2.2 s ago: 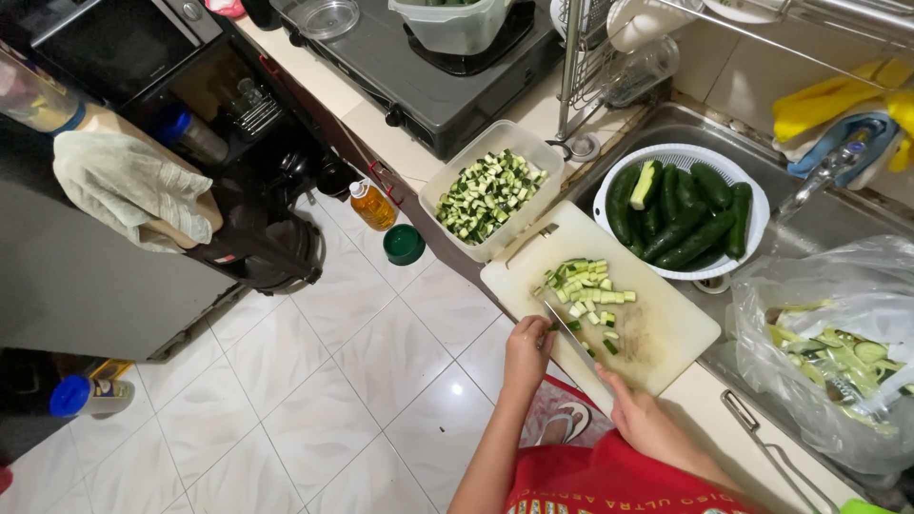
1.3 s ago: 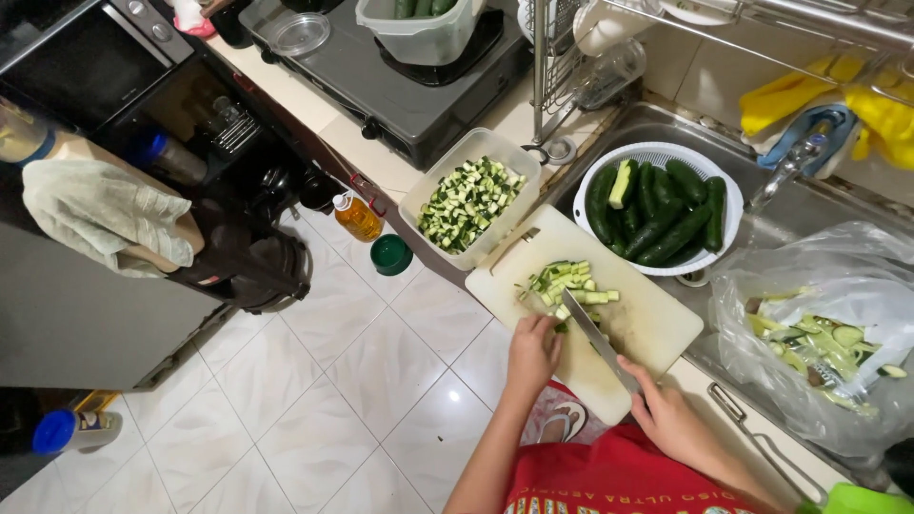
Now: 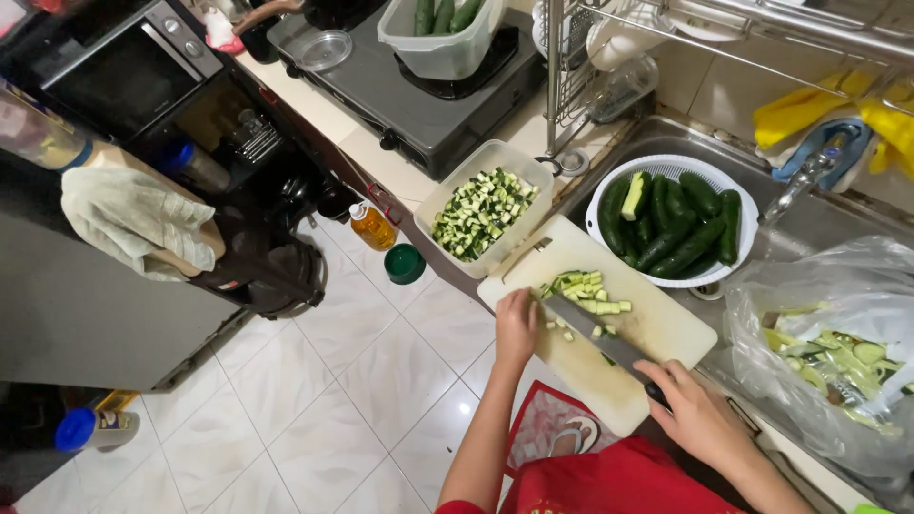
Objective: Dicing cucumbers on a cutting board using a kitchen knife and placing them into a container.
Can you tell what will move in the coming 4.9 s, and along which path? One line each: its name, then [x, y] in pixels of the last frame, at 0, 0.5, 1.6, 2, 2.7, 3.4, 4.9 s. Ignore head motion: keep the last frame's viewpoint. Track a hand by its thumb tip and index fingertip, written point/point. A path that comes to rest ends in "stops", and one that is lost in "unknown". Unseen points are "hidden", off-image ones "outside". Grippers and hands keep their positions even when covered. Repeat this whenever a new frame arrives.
kitchen knife with black handle: [606, 343] [620, 352] [623, 325] [625, 310] [621, 308] [620, 302] [525, 213]
bunch of diced cucumber: [580, 288] [580, 288] [584, 301] [581, 287] [582, 286] [583, 276] [495, 200]
small bunch of diced cucumber: [568, 326] [601, 317] [596, 327] stops
left hand: [534, 304]/[529, 287] [616, 331]/[609, 315] [608, 323]/[593, 272] [603, 342]/[591, 265] [600, 293]/[587, 251] [610, 313]/[584, 241] [499, 184]/[494, 187]
right hand: [650, 403]/[637, 367] [655, 403]/[661, 387] [638, 365]/[643, 341] [646, 350]/[649, 328] [642, 345]/[646, 323] [646, 340]/[647, 316] [534, 219]/[535, 202]

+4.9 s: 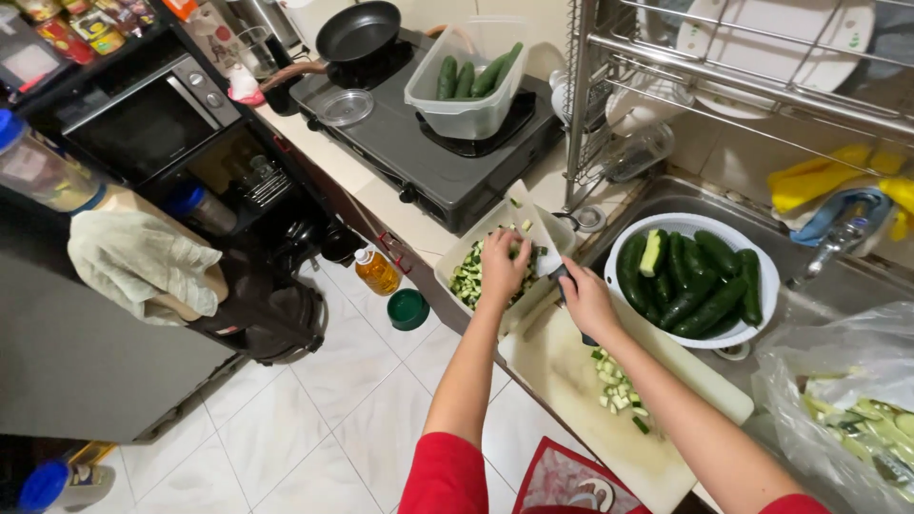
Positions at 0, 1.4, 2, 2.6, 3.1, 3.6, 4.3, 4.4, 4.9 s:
kitchen knife with black handle: [554, 271] [683, 357] [652, 422] [629, 416] [572, 270] [661, 379] [679, 420] [688, 423] [779, 454]
small bunch of diced cucumber: [615, 385] [615, 385] [631, 387] [613, 371] [530, 232] hidden hidden hidden hidden
few leftover cucumber bits: hidden hidden hidden hidden [595, 379] [595, 379] [582, 355] hidden hidden
left hand: [527, 242]/[521, 244] [624, 417]/[622, 323] [646, 370]/[637, 347] [622, 356]/[624, 354] [540, 216]/[539, 214] [562, 307]/[581, 294] [578, 365]/[583, 351] [551, 319]/[554, 305] [698, 295]/[682, 272]
right hand: [564, 277]/[564, 260] [711, 415]/[717, 376] [667, 484]/[673, 447] [641, 464]/[643, 428] [597, 317]/[596, 286] [699, 438]/[697, 404] [724, 495]/[722, 461] [731, 500]/[733, 465] outside

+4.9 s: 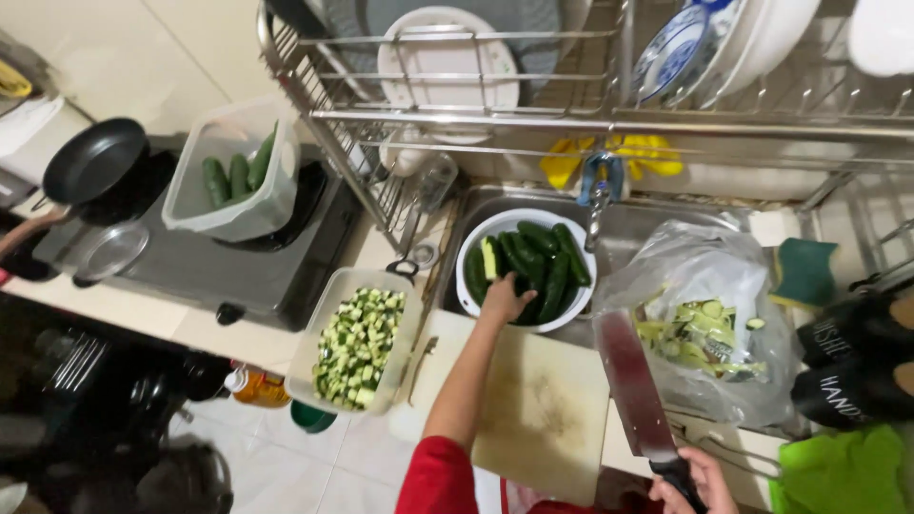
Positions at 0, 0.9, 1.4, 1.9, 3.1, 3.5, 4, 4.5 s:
kitchen knife with black handle: [641, 407] [646, 407] [701, 361] [755, 351] [758, 356] [768, 336] [694, 343] [809, 348]
whole dark green cucumber: [476, 271] [469, 267] [569, 311] [686, 312] [690, 314] [575, 241] [559, 278] [601, 263]
left hand: [533, 292]/[514, 275] [482, 278]/[457, 278] [576, 323]/[573, 297] [715, 325]/[681, 304] [715, 324]/[689, 305] [612, 249]/[606, 236] [591, 276]/[566, 262] [599, 246]/[604, 255]
right hand: [661, 480]/[677, 452] [672, 483]/[682, 454] [723, 432]/[729, 427] [772, 420]/[785, 424] [745, 376]/[754, 373] [769, 378]/[783, 385] [680, 384]/[692, 360] [794, 418]/[814, 412]

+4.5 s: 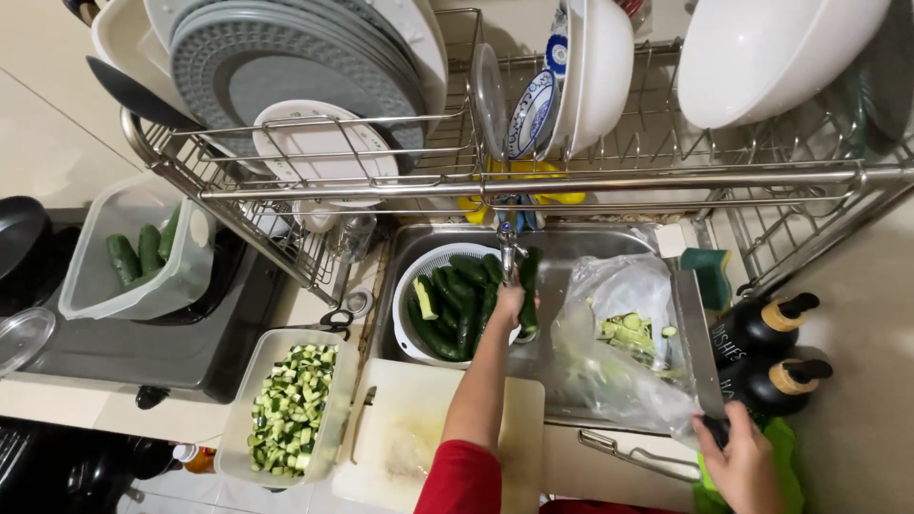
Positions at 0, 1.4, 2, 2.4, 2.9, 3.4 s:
kitchen knife with black handle: [703, 357] [478, 317] [435, 417] [405, 439] [396, 435] [406, 435]
whole dark green cucumber: [527, 290] [412, 346] [381, 422] [379, 433] stops
left hand: [521, 276]/[527, 284] [395, 336]/[384, 329] [389, 422]/[372, 394] [386, 435]/[363, 412] [371, 437]/[359, 425] [366, 428]/[358, 432]
right hand: [698, 425]/[713, 417] [506, 376]/[515, 359] [473, 455]/[445, 409] [452, 470]/[417, 435] stops

